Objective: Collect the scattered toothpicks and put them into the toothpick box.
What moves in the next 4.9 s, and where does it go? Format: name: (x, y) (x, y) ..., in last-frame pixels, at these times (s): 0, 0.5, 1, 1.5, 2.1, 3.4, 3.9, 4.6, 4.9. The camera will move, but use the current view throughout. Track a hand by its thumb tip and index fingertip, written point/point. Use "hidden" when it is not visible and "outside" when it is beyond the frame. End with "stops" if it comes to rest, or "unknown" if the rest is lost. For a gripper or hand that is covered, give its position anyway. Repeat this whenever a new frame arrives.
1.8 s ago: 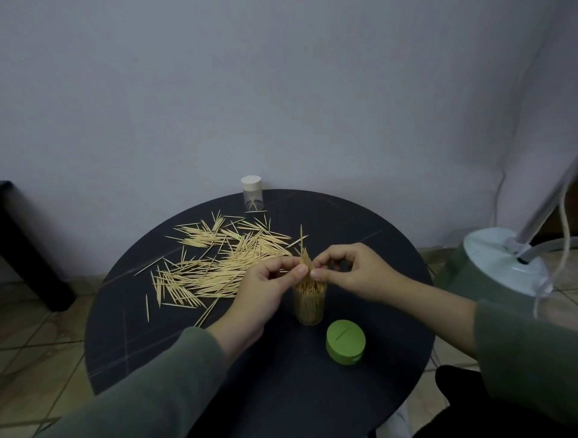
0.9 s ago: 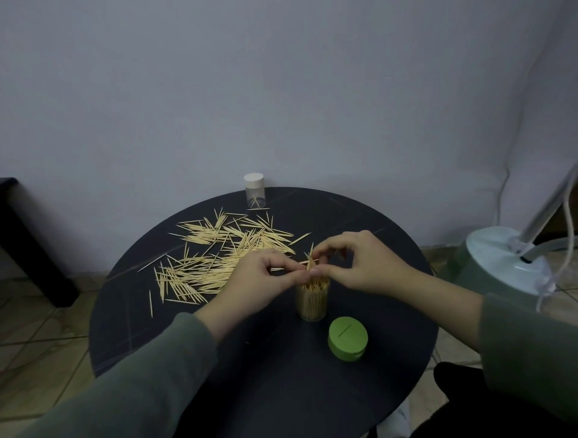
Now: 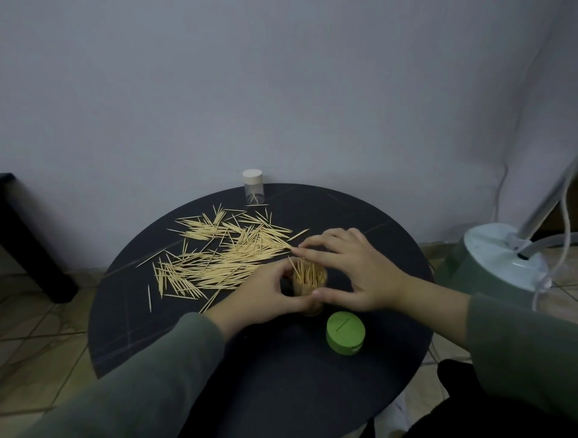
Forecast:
left hand: (320, 299)/(319, 268) (318, 301)/(318, 266) (313, 303)/(314, 277) (321, 302)/(319, 260) (319, 303)/(315, 275) (320, 302)/(315, 273) (318, 301)/(315, 262) (318, 300)/(315, 266) (311, 308)/(313, 263)
right hand: (311, 286)/(292, 246) (305, 299)/(281, 261) (294, 290)/(290, 275) (302, 256)/(294, 244) (300, 275)/(287, 227) (311, 289)/(292, 270) (315, 291)/(296, 246) (312, 300)/(289, 262) (310, 242)/(292, 227)

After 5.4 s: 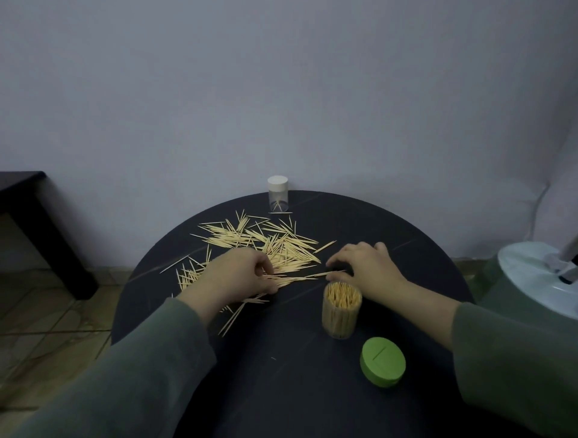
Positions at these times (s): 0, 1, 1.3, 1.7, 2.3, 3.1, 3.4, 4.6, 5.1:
small bunch of toothpicks: hidden hidden hidden hidden (268, 254) (269, 246) (281, 231) (336, 275) (340, 288)
small bunch of toothpicks: hidden hidden hidden hidden (292, 251) (297, 234) (309, 226) (349, 283) (351, 287)
left hand: (280, 287)/(273, 272) (261, 279)/(265, 257) (262, 273)/(265, 261) (264, 266)/(266, 259) (265, 253)/(263, 251) (270, 242)/(269, 249) (287, 232)/(285, 242) (342, 278)/(340, 282) (344, 280)/(350, 274)
right hand: (325, 271)/(323, 258) (277, 273)/(269, 254) (280, 264)/(272, 254) (286, 258)/(282, 252) (293, 248)/(292, 243) (294, 236)/(292, 233) (305, 234)/(299, 232) (346, 285)/(342, 289) (348, 286)/(343, 282)

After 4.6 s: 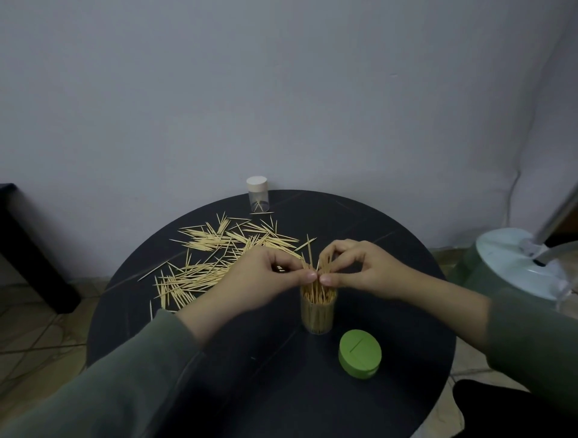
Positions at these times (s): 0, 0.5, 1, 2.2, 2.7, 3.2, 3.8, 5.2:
small bunch of toothpicks: (311, 271) (314, 284) (322, 285) hidden hidden hidden hidden hidden
left hand: (316, 274)/(315, 278) (318, 276)/(324, 270) (319, 278)/(325, 272) (316, 311)/(327, 270) (317, 311)/(326, 264) (334, 315)/(338, 281) (261, 275)/(262, 266) (253, 261)/(254, 259)
right hand: (320, 281)/(317, 285) (322, 282)/(317, 278) (322, 314)/(308, 284) (326, 313)/(313, 287) (325, 312)/(311, 283) (334, 312)/(315, 283) (307, 265)/(298, 260) (292, 259)/(290, 255)

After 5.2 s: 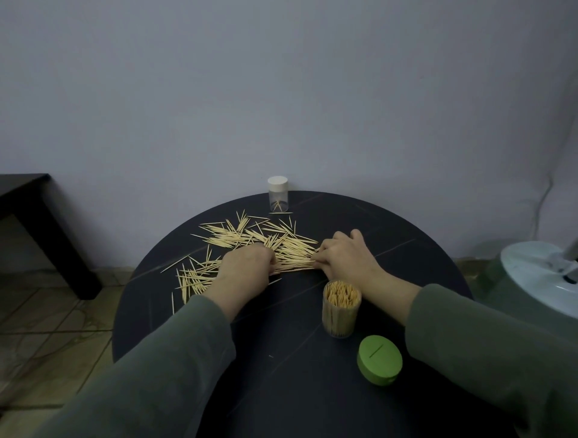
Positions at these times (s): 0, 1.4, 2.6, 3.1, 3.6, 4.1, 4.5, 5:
small bunch of toothpicks: (278, 267) (327, 247) (338, 290) (342, 288) (342, 292) hidden hidden hidden
small bunch of toothpicks: (311, 262) (347, 251) (347, 287) hidden hidden hidden hidden hidden
left hand: (273, 259)/(274, 258) (326, 250)/(335, 248) (335, 286)/(341, 270) (343, 310)/(347, 295) (343, 280)/(346, 272) (346, 300)/(348, 278) (349, 321)/(355, 267) (348, 341)/(357, 272)
right hand: (311, 260)/(309, 256) (342, 261)/(330, 254) (347, 314)/(329, 263) (346, 322)/(328, 278) (343, 320)/(328, 286) (338, 322)/(328, 293) stops

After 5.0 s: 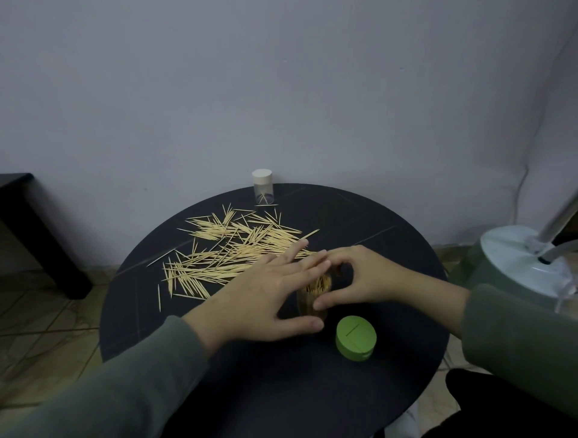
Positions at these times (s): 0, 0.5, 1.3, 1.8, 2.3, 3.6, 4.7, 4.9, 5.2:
left hand: (323, 321)/(333, 256) (311, 296)/(317, 249) (314, 307)/(322, 257) (182, 275)/(190, 263) (187, 282)/(180, 293) (175, 290)/(153, 284) (207, 273)/(216, 249) (210, 264)/(220, 247) (216, 259)/(226, 243)
right hand: (315, 303)/(308, 279) (314, 303)/(301, 270) (312, 302)/(298, 269) (233, 283)/(214, 273) (222, 283)/(221, 284) (232, 279)/(241, 254) (219, 287)/(217, 272) (227, 276)/(231, 268) (236, 270)/(239, 250)

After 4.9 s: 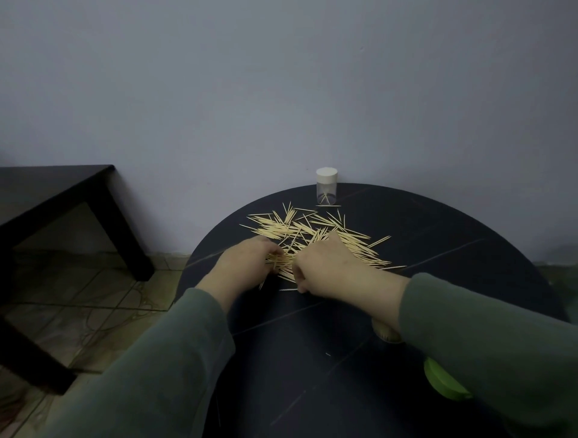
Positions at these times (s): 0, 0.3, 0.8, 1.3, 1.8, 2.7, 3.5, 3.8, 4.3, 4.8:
small bunch of toothpicks: hidden hidden hidden hidden (293, 257) (307, 246) (388, 251) (391, 265) (397, 281) (397, 293)
small bunch of toothpicks: hidden hidden hidden hidden (316, 252) (348, 248) (403, 257) (407, 268) (405, 282) (407, 291)
left hand: (275, 265)/(284, 248) (281, 260)/(291, 244) (285, 258)/(291, 253) (289, 257)/(290, 255) (289, 255)/(293, 254) (309, 240)/(307, 236) (388, 257)/(399, 253) (396, 270)/(404, 265) (400, 288)/(400, 279) (400, 296)/(401, 285)
right hand: (295, 280)/(298, 271) (304, 275)/(306, 253) (314, 255)/(308, 248) (324, 248)/(317, 238) (331, 249)/(324, 243) (338, 246)/(339, 242) (404, 267)/(388, 255) (408, 276)/(393, 267) (402, 286)/(399, 282) (401, 282)/(392, 273)

